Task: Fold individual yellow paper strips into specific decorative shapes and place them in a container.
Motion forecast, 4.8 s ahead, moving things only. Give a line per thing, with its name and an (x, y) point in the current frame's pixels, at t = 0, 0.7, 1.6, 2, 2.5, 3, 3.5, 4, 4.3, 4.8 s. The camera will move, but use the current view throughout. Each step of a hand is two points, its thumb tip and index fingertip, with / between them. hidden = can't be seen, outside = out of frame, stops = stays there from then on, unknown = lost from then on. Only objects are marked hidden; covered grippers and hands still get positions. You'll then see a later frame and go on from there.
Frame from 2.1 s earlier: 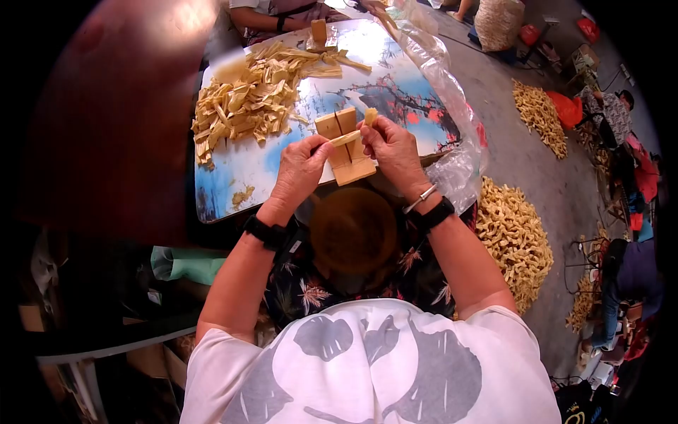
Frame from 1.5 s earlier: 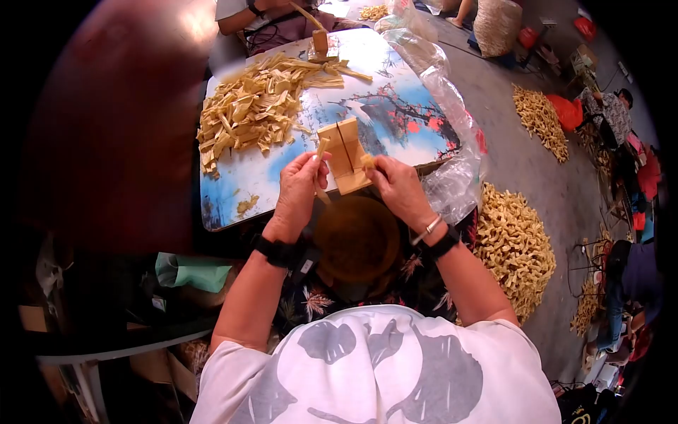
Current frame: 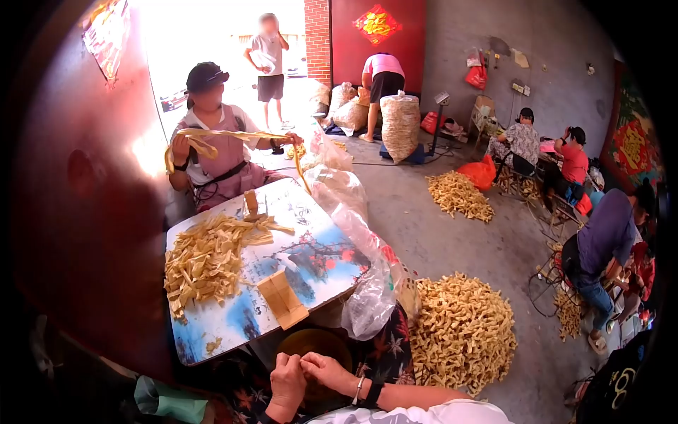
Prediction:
yellow paper strip: hidden (300, 362) (297, 363) (298, 356) (293, 348) (291, 352) (289, 321) (278, 290) (260, 321) (291, 337)
left hand: (300, 367)/(301, 359) (295, 361)/(294, 362) (304, 366)/(304, 360) (294, 361)/(293, 362) (291, 361)/(294, 361) (289, 347)/(289, 349) (289, 331)/(287, 324) (273, 291)/(273, 292) (257, 302)/(262, 300) (288, 339)/(288, 337)
right hand: (304, 360)/(302, 365) (301, 362)/(301, 365) (297, 355)/(295, 352) (297, 348)/(293, 354) (292, 352)/(294, 351) (291, 354)/(295, 353) (293, 310)/(291, 318) (285, 286)/(288, 283) (298, 297)/(302, 296) (291, 339)/(293, 331)

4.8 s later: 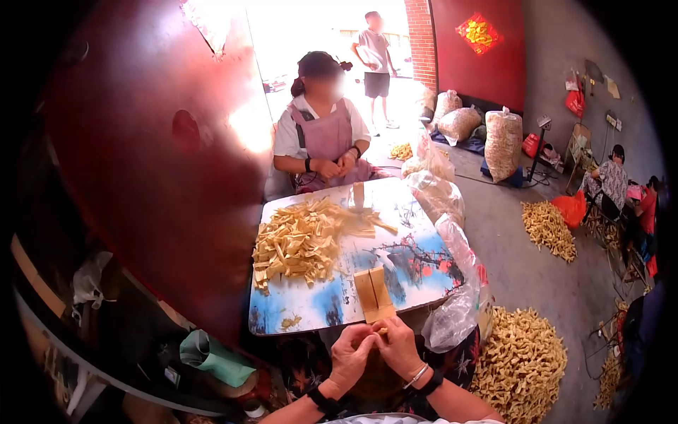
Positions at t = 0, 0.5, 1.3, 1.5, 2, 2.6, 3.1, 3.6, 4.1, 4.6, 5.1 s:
yellow paper strip: (375, 333) (373, 373) (398, 352) (393, 358) (384, 359) (376, 344) (377, 355) (371, 361) (377, 335) (371, 286) (348, 318)
left hand: (372, 335)/(373, 333) (377, 375)/(382, 371) (395, 359)/(404, 346) (389, 353)/(395, 341) (378, 357)/(384, 348) (367, 343)/(369, 335) (373, 359)/(375, 351) (360, 361)/(362, 360) (370, 341)/(372, 344) (364, 286)/(363, 289) (350, 309)/(354, 308)
right hand: (374, 335)/(378, 328) (374, 373)/(377, 372) (399, 348)/(400, 341) (394, 351)/(389, 351) (391, 353)/(382, 353) (386, 354)/(387, 354) (376, 347)/(375, 349) (373, 356)/(377, 355) (380, 328)/(380, 334) (384, 279)/(387, 280) (393, 309)/(392, 311)

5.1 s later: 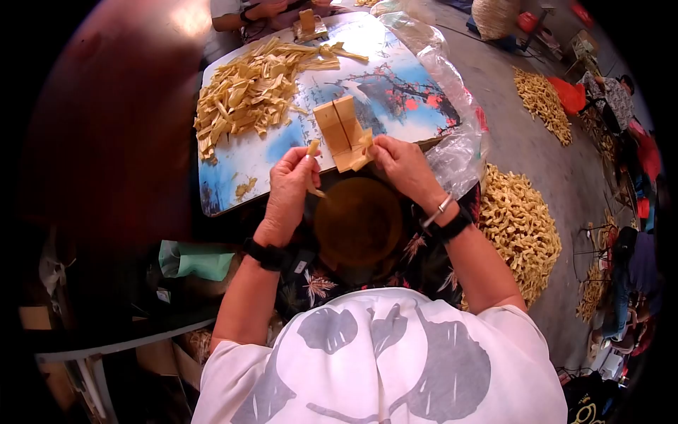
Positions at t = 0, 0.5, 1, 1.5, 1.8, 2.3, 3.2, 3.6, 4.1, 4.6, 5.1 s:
yellow paper strip: (311, 167) (344, 241) (369, 236) (362, 223) (359, 209) (340, 205) (344, 215) (338, 118) (322, 160) (344, 236) (357, 221)
left hand: (312, 155)/(319, 153) (339, 212)/(354, 226) (362, 232)/(369, 219) (350, 226)/(363, 209) (351, 217)/(351, 214) (346, 214)/(343, 201) (327, 222)/(330, 230) (319, 122)/(322, 129) (318, 152)/(331, 151) (347, 218)/(354, 220) (346, 224)/(352, 215)
right hand: (372, 149)/(371, 153) (342, 233)/(342, 227) (370, 215)/(367, 219) (364, 219)/(355, 222) (361, 206)/(351, 210) (355, 222)/(360, 220) (357, 202)/(360, 203) (356, 105)/(360, 106) (363, 162)/(369, 157) (339, 242)/(338, 235) (357, 213)/(355, 215)

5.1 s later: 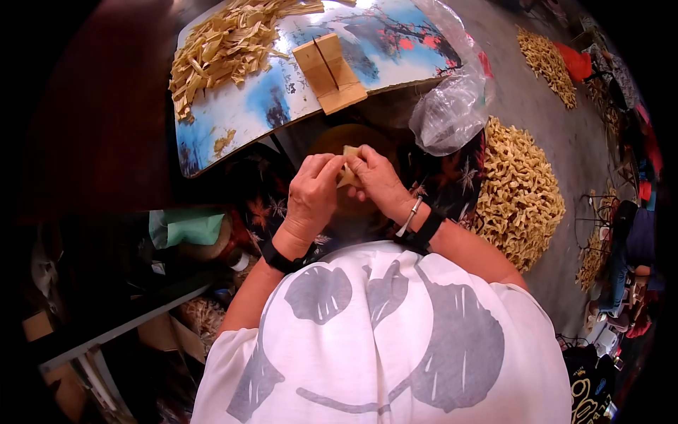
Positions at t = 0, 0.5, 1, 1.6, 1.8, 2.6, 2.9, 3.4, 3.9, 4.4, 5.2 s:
yellow paper strip: (347, 167) (339, 171) (337, 161) (338, 151) (349, 162) (330, 78) (325, 61) (333, 116) (341, 155) (352, 175) (340, 167)
left hand: (335, 171)/(342, 160) (330, 167)/(337, 157) (330, 159)/(330, 158) (348, 173)/(351, 162) (340, 169)/(344, 166) (310, 90)/(312, 97) (308, 62)/(312, 71) (326, 116)/(331, 114) (344, 171)/(347, 169) (340, 170)/(348, 158) (331, 165)/(331, 165)
right hand: (347, 159)/(346, 162) (345, 162)/(334, 169) (343, 162)/(338, 166) (342, 152)/(348, 146) (351, 136)/(352, 145) (346, 62)/(346, 70) (343, 54)/(349, 53) (342, 114)/(344, 111) (341, 205)/(344, 198) (353, 156)/(354, 161) (350, 155)/(343, 169)

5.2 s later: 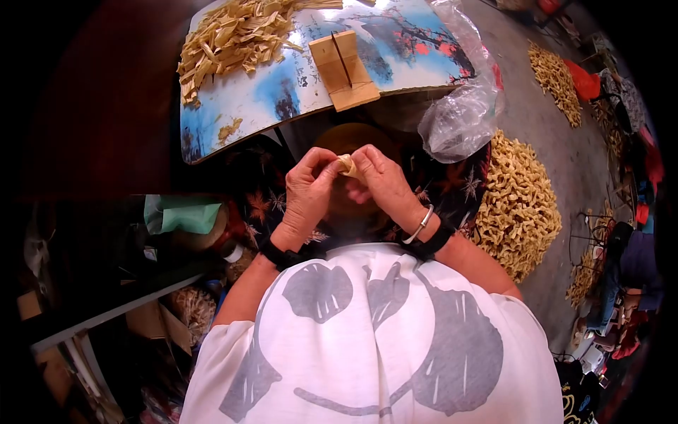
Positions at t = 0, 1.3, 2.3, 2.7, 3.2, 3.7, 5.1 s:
yellow paper strip: (346, 165) (345, 146) (250, 46) hidden hidden hidden hidden
long yellow paper strip: hidden hidden hidden hidden hidden (522, 207) (474, 167)
left hand: (337, 162)/(338, 163) (330, 156)/(334, 161) (251, 32)/(261, 37) (247, 48)/(256, 34) (378, 164)/(385, 160) (391, 172)/(402, 166) unknown
right hand: (358, 154)/(349, 168) (358, 128)/(355, 134) (377, 157)/(377, 145) (531, 175)/(527, 172) (455, 214)/(456, 205) (541, 195)/(536, 187) (515, 199)/(513, 188)

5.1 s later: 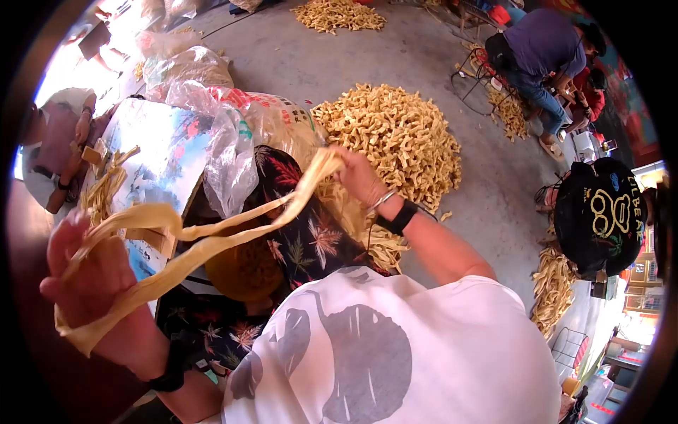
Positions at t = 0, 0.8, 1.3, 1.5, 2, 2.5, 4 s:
long yellow paper strip: (201, 246) (129, 300) (204, 256) (232, 261) (228, 278) (226, 265) (186, 286)
left hand: (41, 277)/(64, 211) (110, 340)/(106, 311) (204, 270)/(206, 273) (216, 260)/(218, 255) (212, 261)/(230, 257) (223, 283)/(221, 279) (189, 290)/(184, 281)
right hand: (332, 164)/(322, 159) (208, 230)/(190, 205) (290, 222)/(279, 216) (268, 243)/(259, 241) (229, 287)/(225, 283) (220, 260)/(224, 260) (202, 293)/(203, 284)

